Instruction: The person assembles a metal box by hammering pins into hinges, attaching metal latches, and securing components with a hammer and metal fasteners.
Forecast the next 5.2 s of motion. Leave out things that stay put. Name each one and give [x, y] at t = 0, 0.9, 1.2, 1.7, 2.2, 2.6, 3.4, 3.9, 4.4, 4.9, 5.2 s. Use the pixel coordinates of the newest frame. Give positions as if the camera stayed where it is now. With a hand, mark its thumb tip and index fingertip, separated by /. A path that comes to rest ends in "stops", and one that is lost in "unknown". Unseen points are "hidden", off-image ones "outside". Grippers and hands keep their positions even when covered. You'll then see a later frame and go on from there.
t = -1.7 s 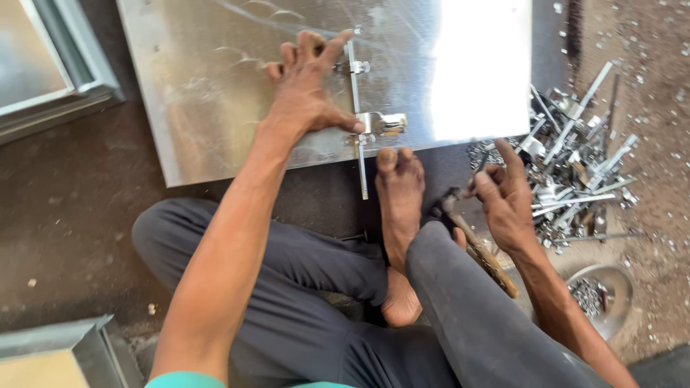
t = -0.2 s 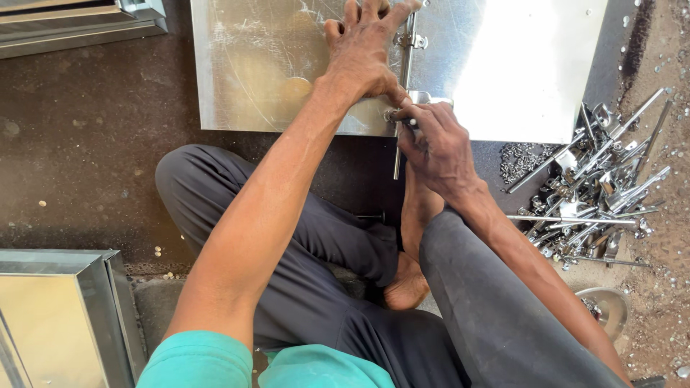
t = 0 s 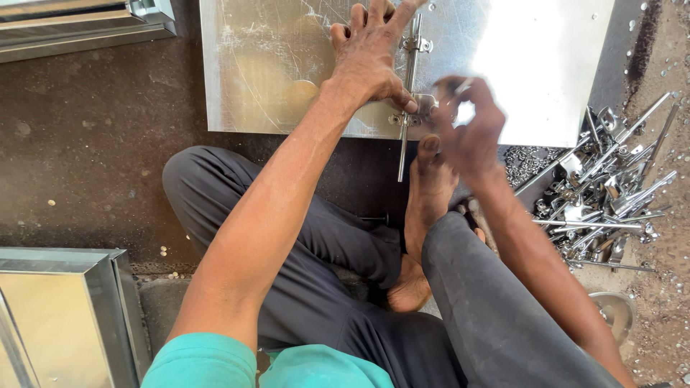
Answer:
steel latch bolt rod with hasp: [409, 99] [412, 99] [412, 100] [420, 100] [431, 104] [423, 103] [415, 105] [415, 104] [438, 65] [368, 159] [367, 155]
small steel saddle bracket: [404, 120] [407, 122] [407, 122] [414, 123] [424, 123] [374, 175] stops
small steel saddle bracket: [417, 45] [418, 49] [417, 50] [423, 48] [421, 48] [421, 48] [421, 48] [421, 48] [427, 60] [422, 84] [420, 98]
short dark marker: [459, 88] [435, 39] [432, 40] [528, 67] [521, 134] [530, 127] [494, 138] [486, 122] [488, 167] [544, 159] [544, 159]
left hand: [414, 113]/[425, 7] [411, 111]/[429, 14] [410, 111]/[429, 15] [416, 125]/[425, 12] [433, 115]/[401, 49] [378, 75]/[388, 90] [438, 131]/[440, 112] [433, 129]/[439, 111] [414, 95]/[428, 56] [367, 177]/[386, 168] [364, 179]/[388, 167]
right hand: [441, 87]/[444, 80] [432, 43]/[432, 35] [423, 46]/[424, 33] [504, 72]/[494, 68] [493, 121]/[474, 117] [456, 137]/[451, 123] [458, 133]/[463, 122] [469, 124]/[472, 115] [475, 157]/[487, 146] [498, 163]/[504, 157] [476, 149]/[482, 137]

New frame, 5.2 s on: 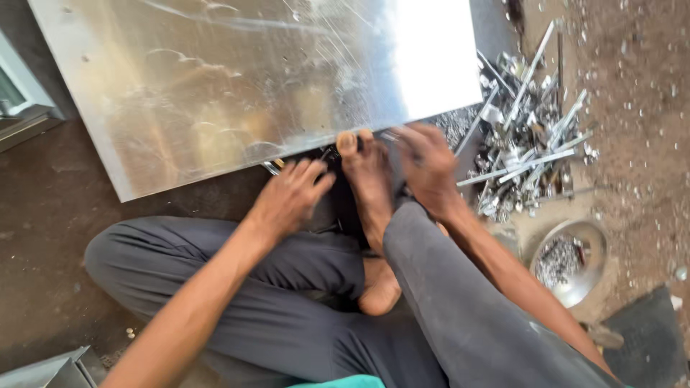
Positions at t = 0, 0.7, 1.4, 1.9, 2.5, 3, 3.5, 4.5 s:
shiny sheet-metal box lid: [264, 65] [298, 55] [304, 59] [316, 73] stops
small steel saddle bracket: [330, 111] [332, 143] hidden hidden hidden hidden hidden hidden
flat-headed steel punch: [336, 234] [336, 234] [336, 234] [312, 231] [328, 120] [339, 123] [338, 128] [365, 118]
wooden-handled hammer: [451, 224] [451, 224] [451, 224] [451, 224] [471, 209] [481, 172] [407, 168] [443, 169]
left hand: [311, 198]/[329, 181] [209, 111]/[232, 118] [248, 164]/[268, 163] [315, 220]/[311, 212] [332, 124]/[334, 111] [340, 129]/[342, 113] [335, 130]/[338, 119] [353, 125]/[359, 111]
right hand: [401, 142]/[403, 130] [494, 59]/[491, 76] [459, 115]/[457, 121] [455, 178]/[458, 174] [476, 238]/[480, 226] [485, 228]/[477, 206] [443, 214]/[440, 201] [470, 211]/[463, 197]

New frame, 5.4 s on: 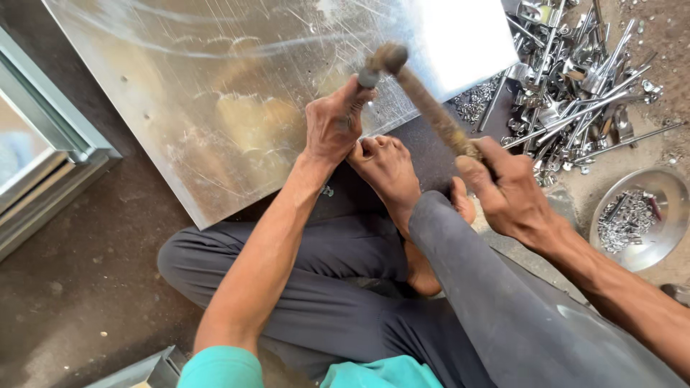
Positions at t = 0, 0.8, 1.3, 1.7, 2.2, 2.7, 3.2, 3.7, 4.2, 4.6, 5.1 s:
shiny sheet-metal box lid: [286, 67] [286, 67] [286, 67] [286, 67] [274, 92] [270, 82] stops
flat-headed steel punch: [367, 82] [375, 102] [370, 97] [179, 136] [118, 201] [252, 63] [289, 64] [292, 60] [315, 59] [306, 58] [306, 142]
wooden-handled hammer: [434, 113] [504, 126] [508, 156] [503, 58] [501, 43] [358, 127] [450, 56] [403, 59] [400, 59] [378, 76] [463, 171]
left hand: [371, 93]/[365, 74] [377, 113]/[373, 97] [377, 111]/[375, 98] [232, 137]/[230, 121] [135, 188]/[127, 177] [273, 78]/[272, 71] [295, 81]/[290, 68] [298, 81]/[291, 63] [313, 75]/[309, 58] [310, 72]/[307, 61] [302, 150]/[300, 143]
right hand: [478, 164]/[477, 164] [512, 185]/[505, 178] [493, 198]/[491, 186] [491, 109]/[499, 123] [490, 108]/[499, 110] [387, 166]/[389, 141] [439, 137]/[435, 111] [413, 133]/[410, 125] [427, 132]/[428, 112] [420, 135]/[420, 128] [485, 209]/[485, 187]

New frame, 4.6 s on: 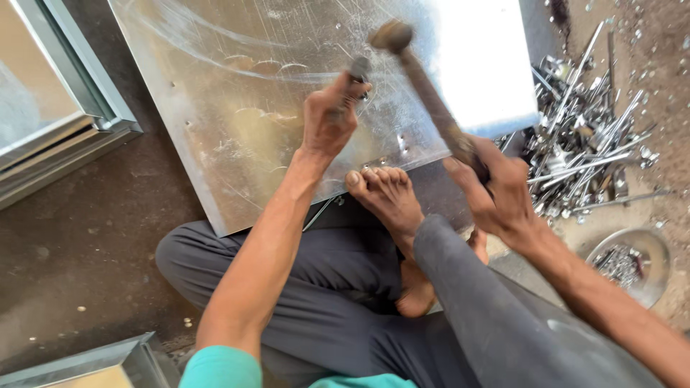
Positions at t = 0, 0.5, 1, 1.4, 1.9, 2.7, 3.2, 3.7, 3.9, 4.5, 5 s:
shiny sheet-metal box lid: [332, 84] [332, 84] [343, 98] [320, 109] stops
steel latch bolt rod with hasp: [319, 212] [329, 202] [340, 192] [349, 182] [344, 191] [325, 186] [322, 186] [322, 189] [324, 194] stops
small steel saddle bracket: [337, 199] hidden hidden hidden [326, 212] hidden hidden [295, 199] [291, 206] [308, 220] [376, 170]
small steel saddle bracket: hidden hidden hidden [366, 169] [362, 176] [356, 177] stops
flat-headed steel punch: [360, 72] [346, 152] [365, 243] [365, 243] [365, 243] [365, 243] [365, 243] [365, 243] [365, 243] [365, 243] hidden
wooden-handled hammer: [433, 102] [486, 206] [480, 219] [475, 230] stops
left hand: [363, 86]/[363, 76] [344, 159]/[344, 152] [318, 209]/[315, 190] [341, 203]/[306, 167] [330, 216]/[326, 197] [299, 209]/[294, 186] [288, 212]/[286, 191] [301, 206]/[274, 176] [295, 217]/[284, 196] [303, 225]/[301, 217] [376, 190]/[377, 176]
right hand: [462, 165]/[463, 158] [502, 246]/[505, 224] [458, 157]/[454, 150] [509, 149]/[504, 138] [483, 149]/[489, 134] [481, 179]/[478, 170] [488, 176]/[488, 170] [489, 180]/[491, 175] [489, 181]/[491, 176] [475, 177]/[475, 170] [396, 193]/[395, 180]

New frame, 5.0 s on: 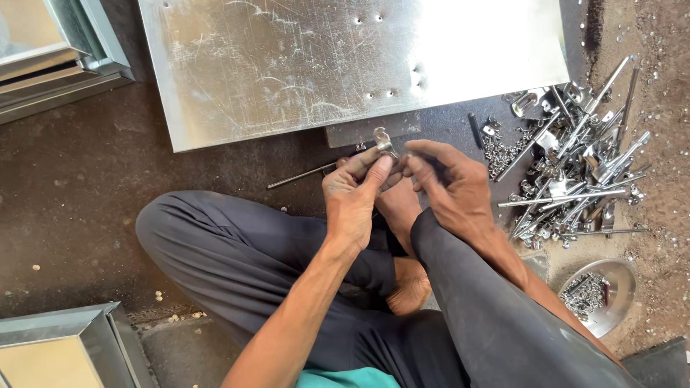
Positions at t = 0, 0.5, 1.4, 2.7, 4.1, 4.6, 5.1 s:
shiny sheet-metal box lid: [358, 54] [358, 54] [358, 54] [358, 54] [358, 54] outside outside
small steel saddle bracket: [384, 143] [369, 148] [433, 150] [383, 161] [388, 77] hidden hidden
left hand: [388, 161]/[390, 147] [376, 163]/[378, 151] [427, 158]/[428, 155] [376, 176]/[376, 162] [373, 72]/[366, 65] [238, 128]/[238, 126] [489, 160]/[520, 147]
right hand: [410, 165]/[410, 152] [419, 149]/[421, 136] [473, 136]/[467, 122] [418, 159]/[416, 148] [397, 74]/[392, 63] [370, 126]/[380, 90] outside

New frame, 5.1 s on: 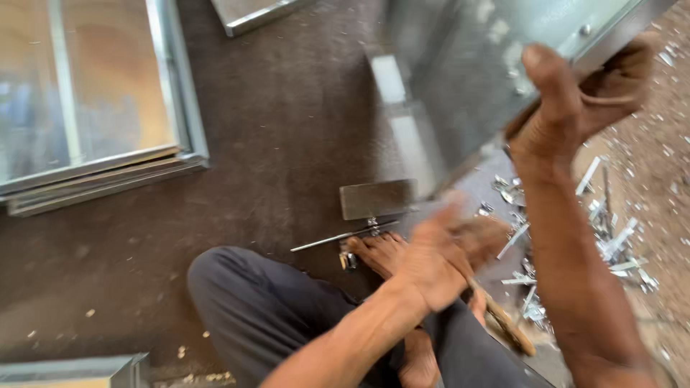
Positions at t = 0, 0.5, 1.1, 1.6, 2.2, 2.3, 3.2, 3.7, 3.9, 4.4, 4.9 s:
shiny sheet-metal box lid: [496, 70] [369, 128] [369, 103] [367, 96] [340, 129] [342, 128] [349, 148] [345, 144] [346, 144] [351, 144] [363, 138]
wooden-handled hammer: [496, 310] [496, 310] [496, 310] [496, 310] [496, 310] [496, 310] [495, 287] [493, 259] [449, 239] [439, 226] hidden
rectangular steel block: [376, 199] [389, 196] [403, 191] [394, 177] hidden hidden hidden hidden hidden hidden hidden
left hand: [452, 189]/[478, 187] [308, 207]/[310, 206] [376, 156]/[380, 160] [367, 140]/[371, 140] [376, 208]/[377, 205] [377, 210]/[377, 205] [378, 214]/[364, 201] [376, 211]/[364, 200] [375, 210]/[361, 195] [377, 207]/[364, 192] [381, 208]/[365, 189]
right hand: [544, 39]/[601, 14] [437, 179]/[424, 181] [404, 200]/[409, 179] [392, 167]/[411, 148] [447, 192]/[451, 193] [448, 190]/[452, 191] [418, 238]/[422, 222] [428, 258]/[426, 230] [453, 268]/[458, 256] [461, 255]/[463, 245] [418, 234]/[418, 210]

